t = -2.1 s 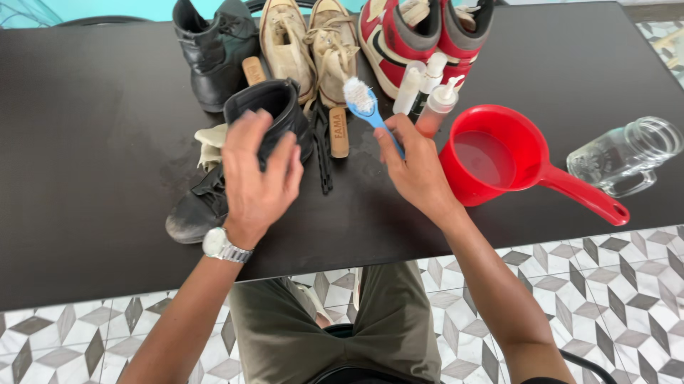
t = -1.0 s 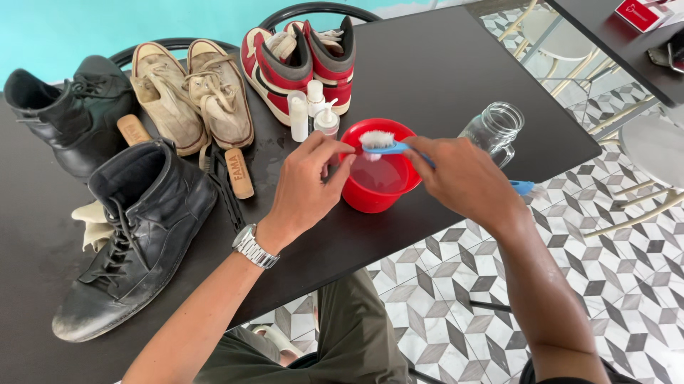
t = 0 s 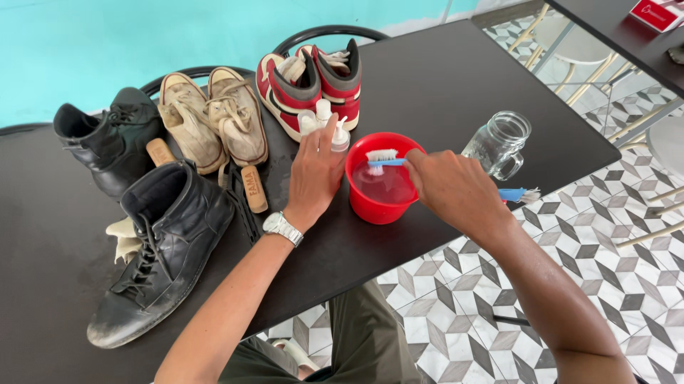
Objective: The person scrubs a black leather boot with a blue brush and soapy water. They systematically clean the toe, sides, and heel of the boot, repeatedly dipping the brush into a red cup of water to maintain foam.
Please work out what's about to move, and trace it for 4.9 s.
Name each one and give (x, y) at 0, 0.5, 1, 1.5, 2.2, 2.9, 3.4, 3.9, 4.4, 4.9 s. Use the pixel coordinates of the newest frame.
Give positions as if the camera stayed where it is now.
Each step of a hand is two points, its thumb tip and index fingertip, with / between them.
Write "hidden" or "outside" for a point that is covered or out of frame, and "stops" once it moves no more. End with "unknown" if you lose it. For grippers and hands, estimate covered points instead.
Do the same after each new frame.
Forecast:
blue brush with white bristles: (406, 162) (416, 157) (416, 166) (415, 168) (417, 164) (410, 160) (379, 156) (272, 217) (263, 226) (282, 218)
black leather boot: (166, 251) (166, 251) (166, 251) (166, 251) (166, 251) (166, 251) (166, 251) (172, 244) (183, 241) (171, 243)
pump bottle of orange soap: (338, 144) (322, 145) (356, 157) (357, 158) (340, 140) (333, 146) (322, 158) stops
left hand: (347, 152)/(337, 115) (330, 156)/(319, 108) (360, 169)/(381, 125) (359, 168)/(381, 128) (348, 148)/(348, 117) (339, 157)/(335, 131) (210, 216)/(208, 217) (201, 228)/(171, 208) (178, 213)/(181, 216) (152, 223)/(158, 210)
right hand: (407, 162)/(424, 176) (426, 153)/(434, 177) (412, 168)/(418, 179) (410, 173)/(410, 174) (410, 165)/(412, 176) (416, 158)/(435, 183) (391, 161)/(393, 185) (282, 218)/(282, 238) (269, 227)/(271, 248) (285, 216)/(294, 247)

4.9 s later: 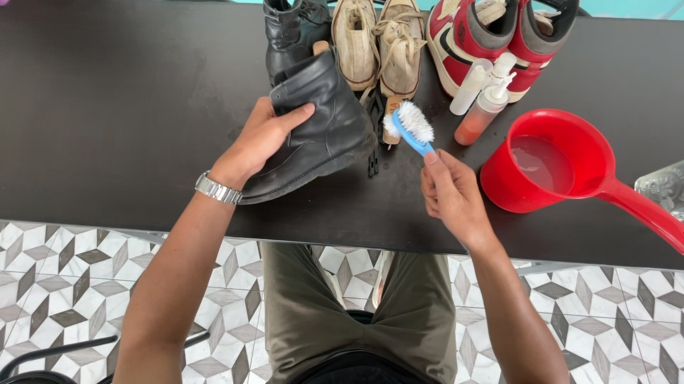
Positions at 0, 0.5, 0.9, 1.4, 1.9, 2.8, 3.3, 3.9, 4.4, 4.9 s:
blue brush with white bristles: (427, 153) (417, 162) (425, 172) (430, 183) (421, 181) (407, 172) (399, 160) (417, 181) (412, 177) (412, 185)
black leather boot: (310, 137) (313, 148) (323, 142) (324, 143) (332, 140) (324, 143) (315, 140) (299, 138) stops
left hand: (314, 108)/(319, 100) (325, 112)/(329, 113) (326, 100)/(331, 117) (331, 96)/(333, 116) (339, 102)/(340, 120) (337, 103)/(336, 123) (331, 101)/(330, 117) (325, 94)/(283, 115) stops
right hand: (431, 151)/(424, 185) (422, 163)/(417, 197) (421, 178)/(431, 212) (429, 184)/(437, 221) (420, 182)/(435, 220) (397, 181)/(416, 210) (390, 165)/(412, 198) (411, 182)/(444, 199) (405, 177)/(436, 196) (413, 185)/(443, 208)

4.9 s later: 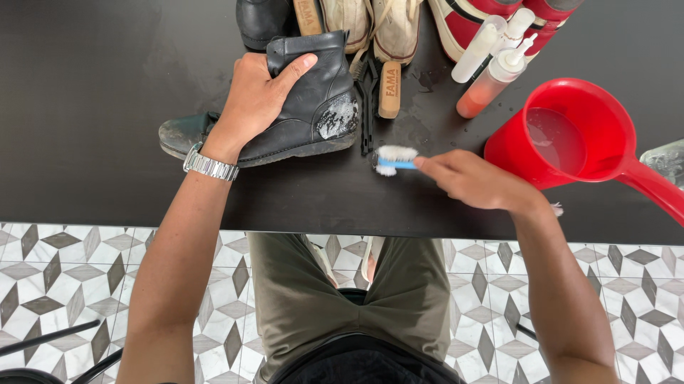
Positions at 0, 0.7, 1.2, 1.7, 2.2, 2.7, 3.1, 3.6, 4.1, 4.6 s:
blue brush with white bristles: (414, 164) (386, 136) (394, 128) (378, 124) (378, 126) (379, 87) (351, 60) (365, 47) (403, 82) (344, 48)
black leather boot: (283, 110) (288, 116) (294, 118) (254, 113) (246, 132) (240, 134) (229, 140) (253, 118) (285, 115) (246, 125)
bundle of black shoelaces: (368, 105) (368, 105) (368, 105) (368, 105) (339, 114) (326, 82) (312, 64) (311, 57) hidden hidden
wooden FAMA shoe brush: (390, 89) (390, 89) (390, 89) (390, 89) (390, 89) (390, 89) (390, 89) (390, 89) (385, 95) (323, 58)
left hand: (313, 58)/(267, 85) (310, 60)/(266, 90) (316, 63)/(268, 96) (253, 51)/(205, 88) (256, 81)/(259, 98) (252, 86)/(253, 105) (238, 93)/(239, 113) (259, 68)/(257, 101) (292, 65)/(288, 96) (248, 74)/(247, 105)
right hand: (414, 165)/(446, 189) (373, 151)/(397, 173) (382, 139)/(403, 164) (356, 138)/(385, 150) (369, 139)/(388, 151) (372, 97)/(395, 111) (345, 71)/(366, 75) (350, 68)/(358, 49) (397, 99)/(384, 75) (325, 71)/(343, 65)

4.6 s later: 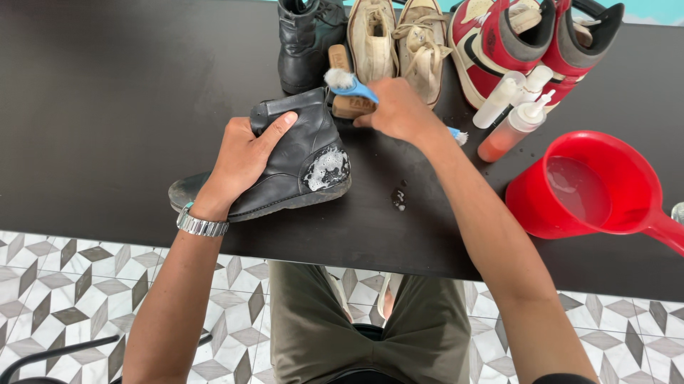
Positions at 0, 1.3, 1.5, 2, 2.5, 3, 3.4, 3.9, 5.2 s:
blue brush with white bristles: (374, 97) (273, 73) (272, 77) (279, 77) (485, 144) (464, 195) (468, 186) (479, 184) (448, 195)
black leather boot: (282, 163) (257, 193) (260, 191) (259, 192) (356, 153) (380, 156) (379, 157) (380, 157) (376, 151)
wooden FAMA shoe brush: (355, 106) (242, 76) (247, 80) stops
left hand: (288, 119)/(284, 145) (281, 152)/(248, 181) (279, 157)/(280, 168) (282, 157)/(279, 176) (371, 94)/(351, 138) (407, 107)/(376, 143) (408, 111)/(376, 146) (404, 113)/(371, 149) (400, 105)/(368, 142)
right hand: (356, 116)/(373, 112) (253, 80)/(267, 87) (254, 90)/(260, 76) (259, 91)/(272, 70) (489, 143)/(474, 175) (468, 195)/(466, 221) (448, 196)/(451, 221) (461, 193)/(463, 219) (453, 193)/(453, 221)

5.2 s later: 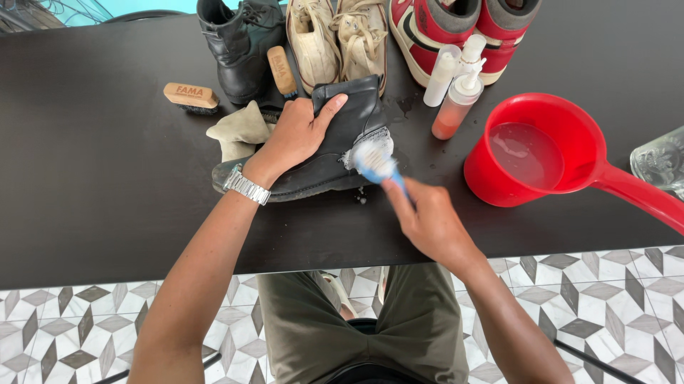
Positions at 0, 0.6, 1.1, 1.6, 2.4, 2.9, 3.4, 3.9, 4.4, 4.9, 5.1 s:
blue brush with white bristles: (397, 180) (411, 177) (401, 177) (400, 171) (384, 186) (384, 184) (387, 183) (394, 175) (411, 160) (413, 162) (395, 180)
right hand: (400, 177)/(406, 205) (418, 182)/(397, 206) (405, 181)/(399, 182) (407, 173)/(406, 167) (394, 184)/(396, 182) (390, 184)/(394, 184) (400, 180)/(403, 181) (403, 175)/(406, 175) (411, 167)/(413, 169) (403, 178)/(404, 177) (392, 188)/(395, 186)

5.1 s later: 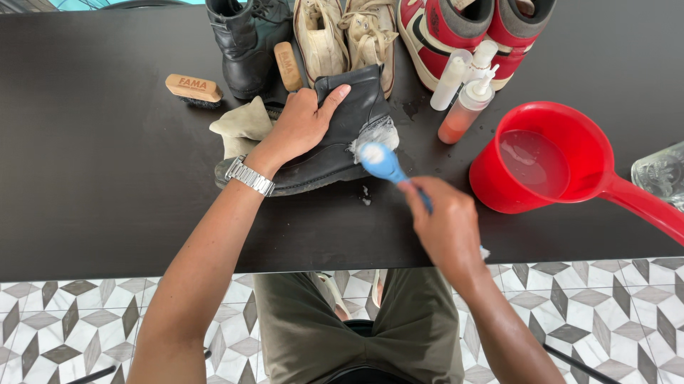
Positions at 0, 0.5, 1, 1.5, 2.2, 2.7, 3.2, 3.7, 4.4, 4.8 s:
blue brush with white bristles: (403, 181) (399, 183) (392, 183) (388, 185) (420, 170) (417, 172) (420, 173) (419, 180) (414, 187) (396, 188)
right hand: (400, 189)/(402, 187) (397, 189)/(400, 188) (400, 185)/(400, 182) (404, 180)/(404, 178) (420, 178)/(417, 175) (417, 178)/(411, 176) (422, 179)/(420, 175) (423, 184)/(421, 183) (416, 193)/(411, 194) (406, 187)/(402, 185)

